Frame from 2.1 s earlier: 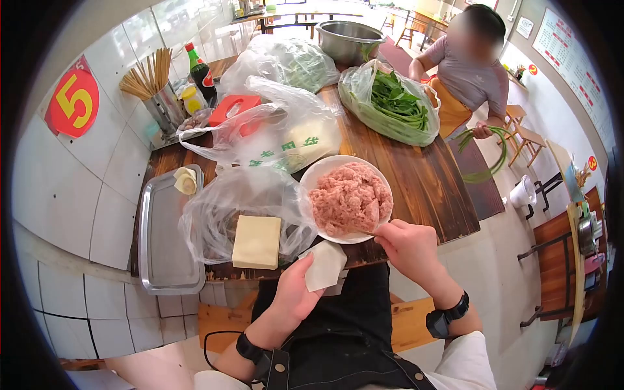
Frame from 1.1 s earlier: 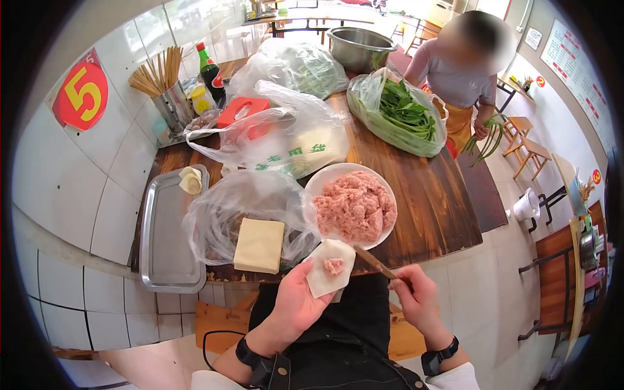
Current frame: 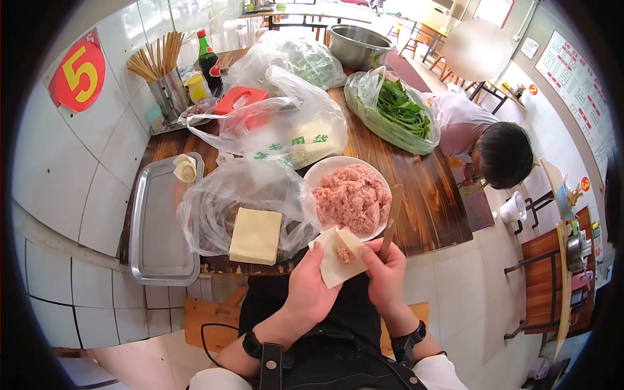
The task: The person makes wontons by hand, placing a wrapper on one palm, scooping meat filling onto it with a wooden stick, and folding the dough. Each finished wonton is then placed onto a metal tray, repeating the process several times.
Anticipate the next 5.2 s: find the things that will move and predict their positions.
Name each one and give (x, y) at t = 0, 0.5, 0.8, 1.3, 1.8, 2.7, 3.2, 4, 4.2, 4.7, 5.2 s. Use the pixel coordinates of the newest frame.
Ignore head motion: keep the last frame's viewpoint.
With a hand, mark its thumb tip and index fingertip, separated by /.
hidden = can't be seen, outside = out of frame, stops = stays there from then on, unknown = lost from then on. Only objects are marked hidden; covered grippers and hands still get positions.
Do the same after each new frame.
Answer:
flat wooden stick: (391, 222) (364, 267) (365, 268) (365, 266) (366, 264) (366, 266) (369, 263) (378, 274) (381, 270) stops
wonton wrapper: (340, 256) (330, 245) (329, 245) (330, 245) (331, 244) (332, 245) (332, 245) (344, 249) (349, 250) (348, 249) hidden
left hand: (316, 242)/(338, 229) (311, 235)/(329, 224) (312, 235)/(327, 221) (314, 235)/(329, 222) (315, 235)/(329, 222) (317, 235)/(332, 221) (317, 234)/(332, 220) (329, 235)/(343, 221) (334, 237)/(348, 222) (335, 236)/(350, 222) unknown
right hand: (362, 248)/(360, 246) (387, 278)/(388, 275) (385, 280)/(388, 276) (386, 279)/(389, 275) (386, 278)/(389, 275) (387, 277)/(390, 276) (391, 275)/(395, 276) (401, 283)/(404, 282) stops

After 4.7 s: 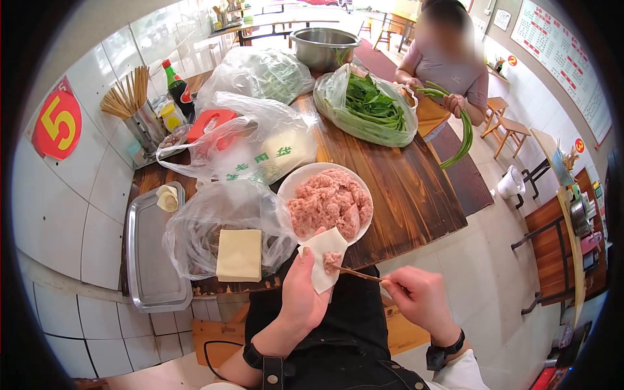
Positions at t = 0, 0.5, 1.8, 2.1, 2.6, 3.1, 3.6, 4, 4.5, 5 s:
flat wooden stick: (361, 275) (366, 275) (364, 269) (365, 265) (368, 256) (360, 263) (356, 254) (345, 247) (348, 248) (351, 249)
wonton wrapper: (325, 258) hidden (334, 267) (330, 268) (324, 267) (313, 263) (305, 265) (293, 264) (305, 274) (310, 276)
right hand: (386, 282)/(391, 283) (388, 284)/(391, 283) (387, 278)/(389, 282) (387, 271)/(389, 277) (391, 267)/(394, 267) (382, 269)/(386, 267) (376, 265)/(379, 264) (363, 257)/(367, 254) (331, 264)/(329, 261) (336, 267)/(336, 262)

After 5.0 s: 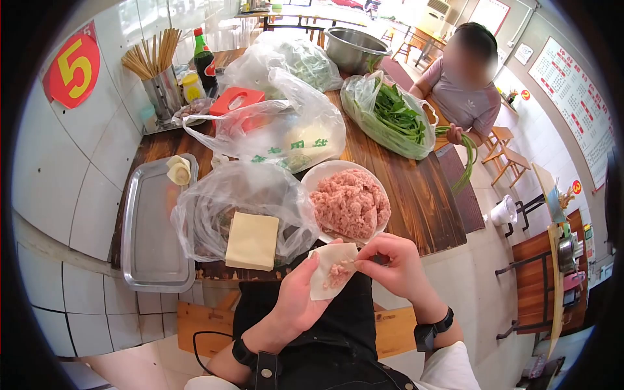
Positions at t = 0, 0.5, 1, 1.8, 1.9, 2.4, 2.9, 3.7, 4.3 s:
flat wooden stick: (365, 249) (368, 251) (368, 251) (368, 251) (368, 251) (368, 251) (368, 251) (378, 243) (365, 253)
wonton wrapper: (332, 270) (331, 266) (336, 269) (346, 276) (350, 276) (360, 276) (347, 271) (323, 275) (321, 264)
small scrap of filling: hidden (362, 253) (408, 228) (482, 251) (477, 254) (467, 258) hidden hidden hidden
left hand: (316, 252)/(339, 242) (310, 249)/(334, 238) (312, 253)/(335, 237) (316, 267)/(347, 251) (322, 269)/(352, 251) (339, 268)/(365, 253) (324, 260)/(342, 239) (306, 263)/(326, 255) (306, 252)/(323, 242)
right hand: (361, 263)/(363, 259) (364, 262)/(367, 260) (420, 230)/(419, 234) (483, 254)/(482, 257) (479, 256)/(478, 258) (467, 258)/(468, 262) (467, 253)/(467, 248) (396, 253)/(398, 255) (386, 265)/(391, 264)

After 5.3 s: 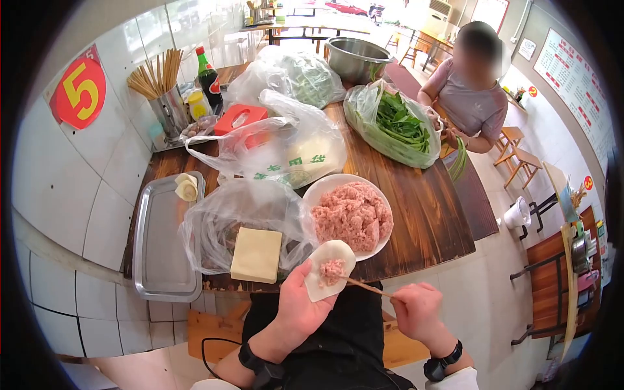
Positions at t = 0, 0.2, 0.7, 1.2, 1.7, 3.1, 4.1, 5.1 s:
flat wooden stick: (369, 288) (368, 276) (362, 267) (377, 241) (378, 232) (363, 259) (355, 263) (353, 247)
wonton wrapper: (330, 269) (334, 269) (332, 266) (320, 263) (336, 271) (318, 282) (325, 281) (326, 289)
left hand: (309, 261)/(330, 251) (311, 259)/(333, 249) (311, 257)/(329, 244) (296, 254)/(317, 239) (317, 264)/(330, 244) (317, 267)/(328, 253) (316, 266)/(324, 266) (329, 288)/(325, 260)
right hand: (392, 297)/(394, 296) (393, 293)/(398, 291) (387, 284)/(395, 285) (400, 260)/(403, 260) (360, 263)/(356, 260) (375, 268)/(381, 268) (345, 275)/(346, 272) (337, 282)/(342, 276)

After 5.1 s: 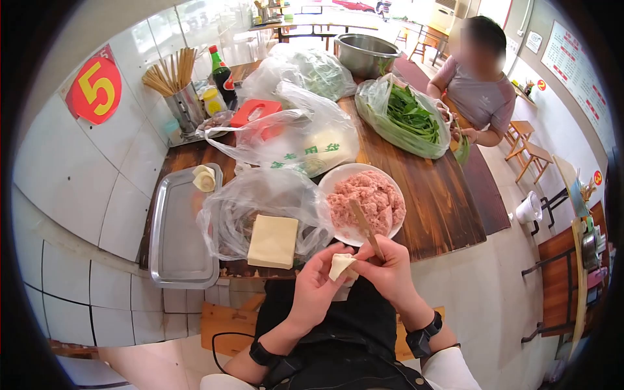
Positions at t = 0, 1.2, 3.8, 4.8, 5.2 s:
flat wooden stick: (367, 230) (370, 241) (390, 251) (388, 241) (386, 245)
wonton wrapper: (341, 265) (202, 187) (202, 192) stops
wonton wrapper: hidden (269, 239) (304, 283) (342, 268) (347, 265)
left hand: (343, 270)/(340, 242) (201, 194)/(201, 181) (284, 273)/(308, 264) (330, 256)/(343, 250) (333, 251)/(348, 245)
right hand: (352, 264)/(356, 258) (362, 270)/(366, 271) (409, 271)/(409, 263) (407, 249)/(405, 249) (407, 250)/(409, 253)

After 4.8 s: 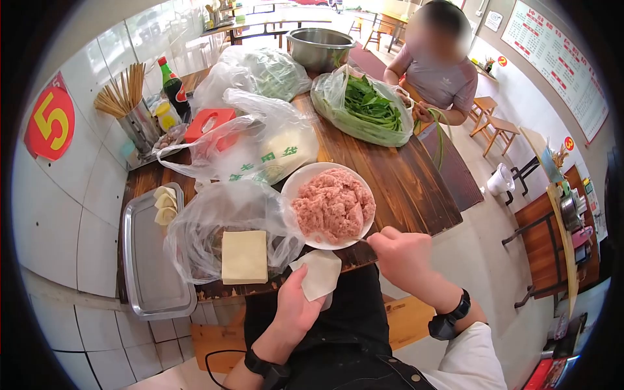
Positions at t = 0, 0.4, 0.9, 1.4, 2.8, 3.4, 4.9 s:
flat wooden stick: (362, 241) (360, 246) (353, 274) (349, 275) (295, 287) (339, 254) (341, 240)
wonton wrapper: (319, 273) (324, 269) (323, 270) (319, 273) (314, 255) (314, 271) (317, 265)
left hand: (304, 265)/(317, 256) (306, 259)/(320, 249) (304, 258)/(321, 249) (300, 264)/(318, 252) (297, 252)/(318, 234) (313, 259)/(320, 244) (303, 255)/(313, 254)
right hand: (383, 247)/(380, 247) (383, 248)/(385, 251) (383, 285)/(374, 279) (382, 278)/(374, 276) (321, 282)/(319, 271) (363, 258)/(369, 252) (332, 263)/(332, 259)

